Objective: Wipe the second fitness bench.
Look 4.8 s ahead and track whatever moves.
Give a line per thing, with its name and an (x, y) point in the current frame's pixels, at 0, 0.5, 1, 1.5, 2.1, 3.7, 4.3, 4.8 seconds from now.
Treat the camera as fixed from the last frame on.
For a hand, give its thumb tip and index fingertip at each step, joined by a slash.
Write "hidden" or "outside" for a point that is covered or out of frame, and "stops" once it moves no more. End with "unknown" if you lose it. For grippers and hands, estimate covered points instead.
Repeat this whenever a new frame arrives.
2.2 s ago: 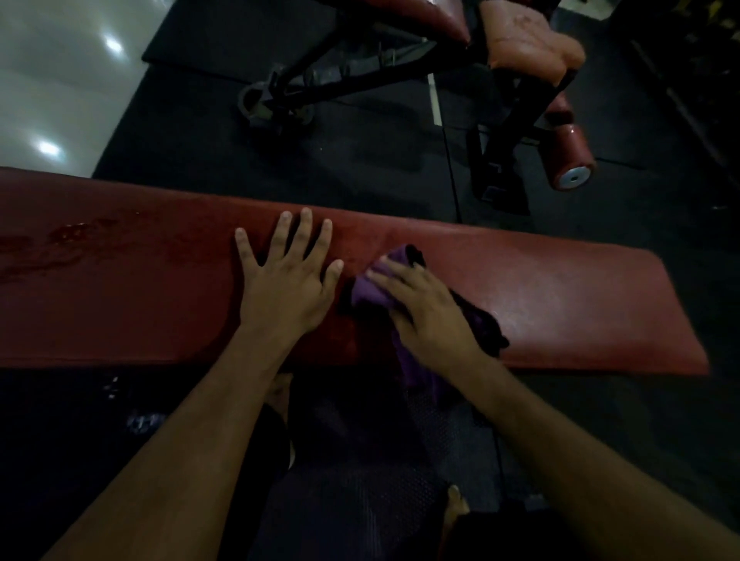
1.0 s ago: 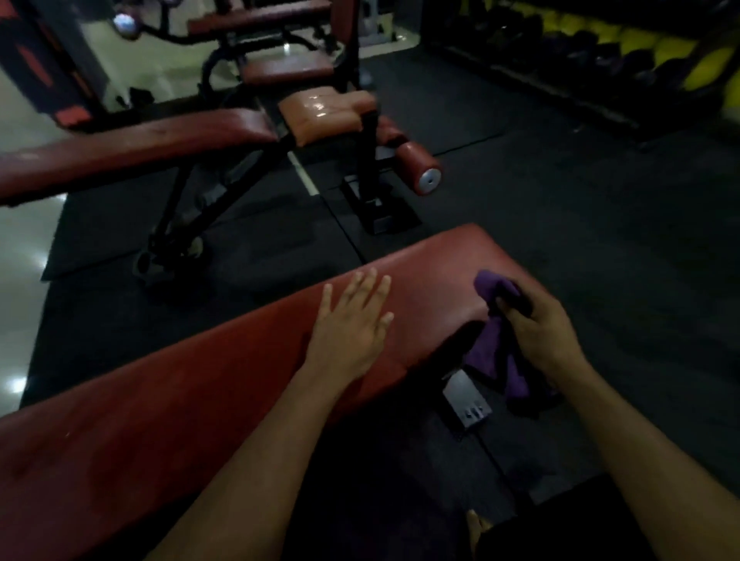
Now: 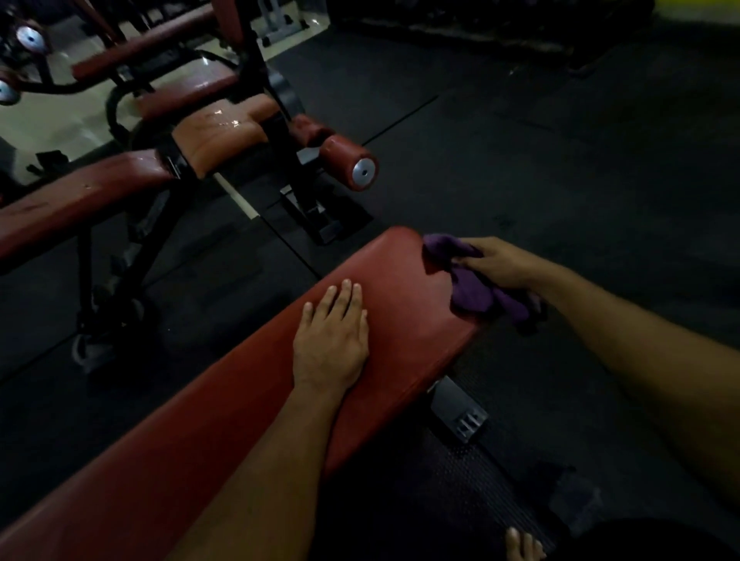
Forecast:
purple cleaning cloth: (474, 283) (452, 269) (476, 284) (467, 338) (384, 447) outside outside (429, 281)
left hand: (360, 313)/(350, 291) (357, 312)/(347, 287) (355, 313)/(347, 288) (357, 312)/(350, 284) (354, 313)/(347, 285) (323, 364)/(320, 324) (286, 417)/(284, 370) (287, 420)/(281, 368)
right hand: (457, 263)/(442, 249) (430, 239)/(420, 235) (459, 267)/(441, 248) (494, 284)/(512, 278) (402, 402)/(437, 370) (321, 516)/(356, 442) (319, 517)/(355, 459) (408, 259)/(404, 212)

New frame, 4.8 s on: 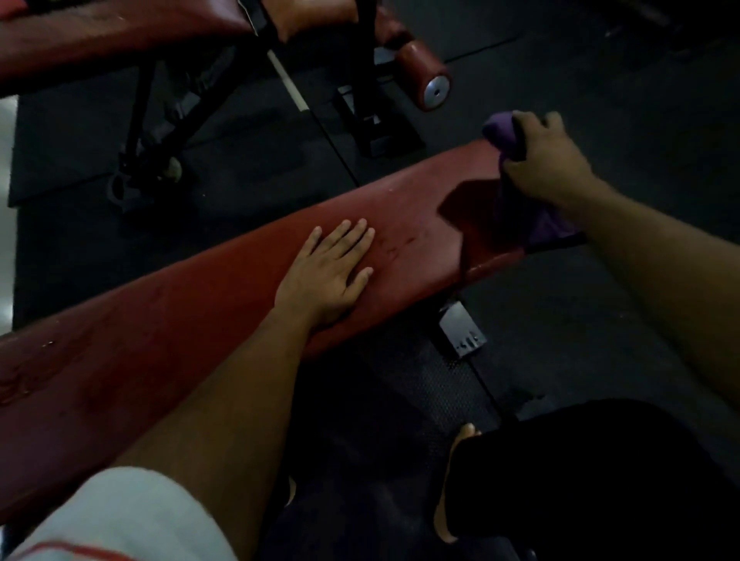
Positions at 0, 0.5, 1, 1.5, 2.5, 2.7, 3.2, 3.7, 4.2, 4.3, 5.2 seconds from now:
purple cleaning cloth: (515, 191) (455, 140) (402, 155) (474, 130) (379, 166) (348, 178) (332, 189) (156, 244) (333, 191) (296, 203) (463, 331)
left hand: (366, 269)/(365, 229) (365, 269)/(362, 226) (364, 271)/(363, 227) (363, 270)/(362, 227) (362, 270)/(360, 230) (359, 273)/(353, 235) (230, 319)/(224, 281) stops
right hand: (506, 164)/(517, 120) (453, 140)/(462, 147) (354, 183)/(359, 184) (416, 151)/(421, 153) (326, 184)/(331, 190) (331, 166)/(328, 172) (281, 209)/(284, 210) (153, 242)/(162, 247) (288, 202)/(290, 201) (258, 213)/(262, 212) (486, 308)/(487, 293)

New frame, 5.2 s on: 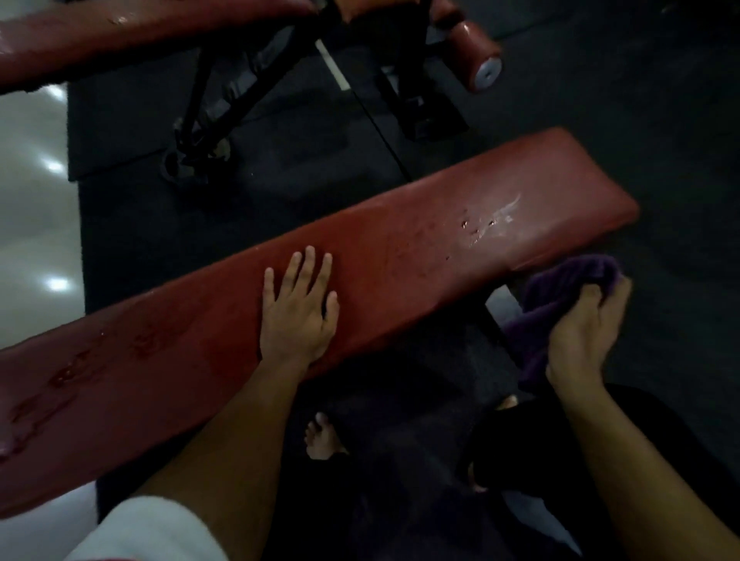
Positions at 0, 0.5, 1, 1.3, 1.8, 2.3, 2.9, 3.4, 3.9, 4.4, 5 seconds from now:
purple cleaning cloth: (549, 307) (437, 322) (339, 415) (321, 413) (521, 174) (486, 245) (326, 302) (335, 276) (276, 326) (222, 288) (348, 226)
left hand: (329, 293)/(322, 256) (330, 290)/(322, 253) (329, 291)/(322, 254) (328, 289)/(323, 253) (328, 290)/(321, 253) (327, 290)/(321, 254) (248, 344)/(249, 298) (219, 337)/(205, 297) (209, 335)/(198, 298) (210, 340)/(203, 302) (209, 338)/(197, 299)
right hand: (577, 285)/(575, 272) (459, 303)/(483, 300) (345, 386)/(348, 363) (327, 375)/(330, 364) (507, 175)/(522, 142) (431, 232)/(448, 219) (310, 284)/(302, 277) (317, 280)/(322, 242) (287, 350)/(276, 319) (224, 300)/(218, 274) (312, 210)/(307, 205)

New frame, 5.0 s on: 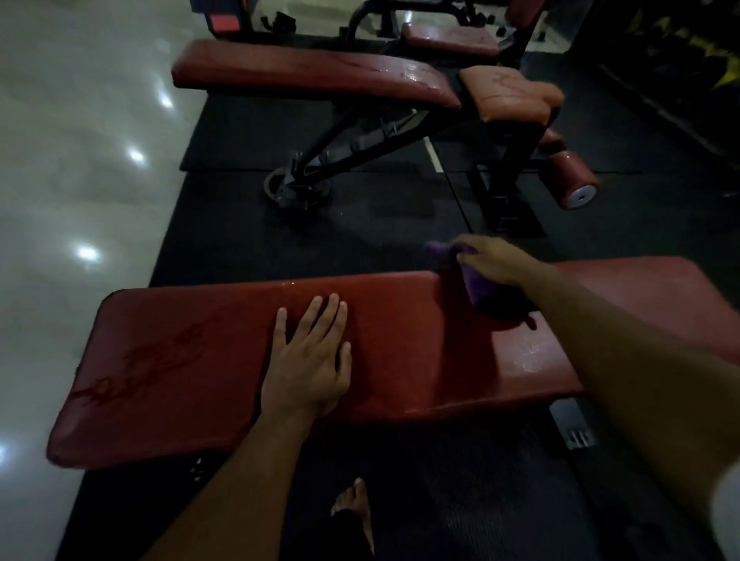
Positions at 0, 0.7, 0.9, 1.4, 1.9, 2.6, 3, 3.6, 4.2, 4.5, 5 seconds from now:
purple cleaning cloth: (486, 283) (439, 275) (439, 284) (356, 280) (192, 289) (337, 280) (164, 293) (401, 379) (560, 442) (527, 383) (366, 433)
left hand: (344, 344)/(338, 303) (345, 344)/(339, 303) (348, 341)/(342, 301) (228, 348)/(183, 325) (221, 354)/(178, 327) (220, 353)/(176, 326) (221, 356)/(177, 327) (252, 358)/(250, 319) (353, 370)/(372, 332) stops
right hand: (457, 258)/(449, 253) (409, 269)/(399, 266) (412, 269)/(406, 264) (311, 271)/(311, 276) (160, 284)/(152, 281) (294, 273)/(288, 274) (129, 277)/(123, 273) (398, 376)/(389, 339) (586, 441)/(621, 440) (552, 379)/(590, 393) (381, 421)/(433, 413)

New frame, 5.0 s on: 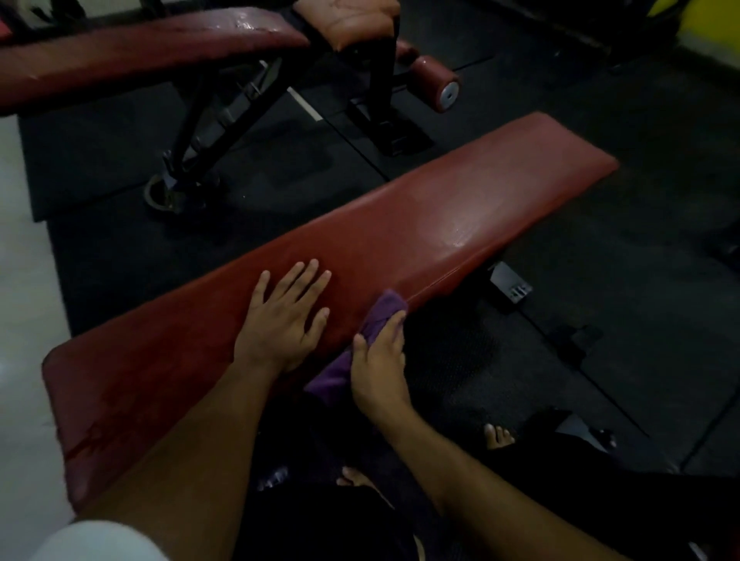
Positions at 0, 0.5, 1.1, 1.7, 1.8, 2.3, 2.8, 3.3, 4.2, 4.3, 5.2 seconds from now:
purple cleaning cloth: (356, 349) (400, 309) (360, 324) (288, 420) (339, 376) (314, 420) (367, 253) (282, 287) (293, 332) (304, 331) (233, 361)
left hand: (322, 309)/(323, 272) (322, 308)/(322, 271) (213, 360)/(210, 314) (211, 353)/(211, 309) (211, 353)/(210, 310) (222, 347)/(212, 308) (231, 342)/(212, 304) (229, 343)/(211, 304) (230, 342)/(213, 304) (224, 351)/(205, 312) (151, 372)/(132, 338)
right hand: (364, 332)/(401, 309) (404, 295)/(445, 295) (377, 307)/(419, 313) (302, 392)/(348, 369) (339, 357)/(380, 345) (309, 403)/(327, 342) (362, 258)/(367, 227) (273, 306)/(261, 275) (305, 339)/(284, 313) (315, 341)/(299, 314) (233, 377)/(223, 343)

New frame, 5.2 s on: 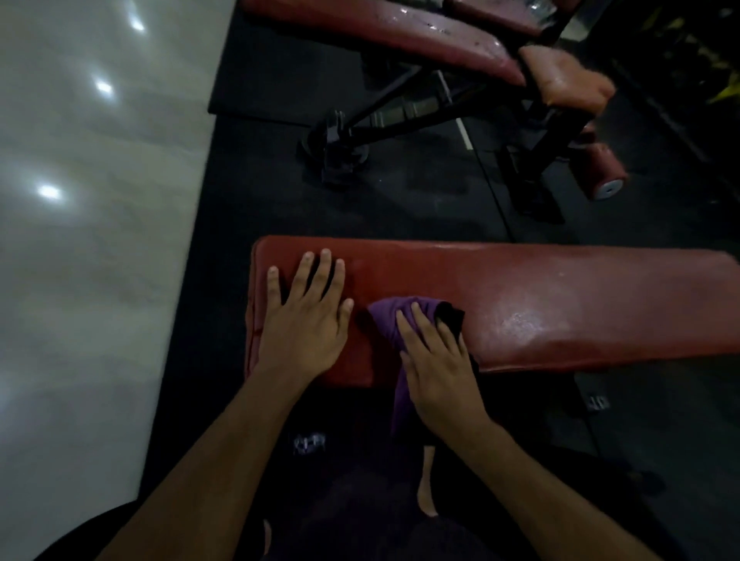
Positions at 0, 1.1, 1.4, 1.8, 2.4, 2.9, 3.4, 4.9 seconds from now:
purple cleaning cloth: (407, 330) (357, 289) (323, 274) (322, 301) (297, 367) (323, 387) (378, 353) (240, 425)
left hand: (343, 300)/(330, 262) (305, 357)/(289, 309) (306, 357)/(291, 307) (265, 351)/(247, 310) (219, 337)/(252, 321) (250, 330)/(243, 302) (270, 329)/(259, 283) (331, 321)/(340, 280)
right hand: (405, 345)/(401, 309) (355, 296)/(334, 271) (308, 277)/(292, 249) (313, 300)/(298, 269) (302, 393)/(271, 361) (350, 420)/(311, 395) (365, 375)/(365, 341) (222, 444)/(274, 391)

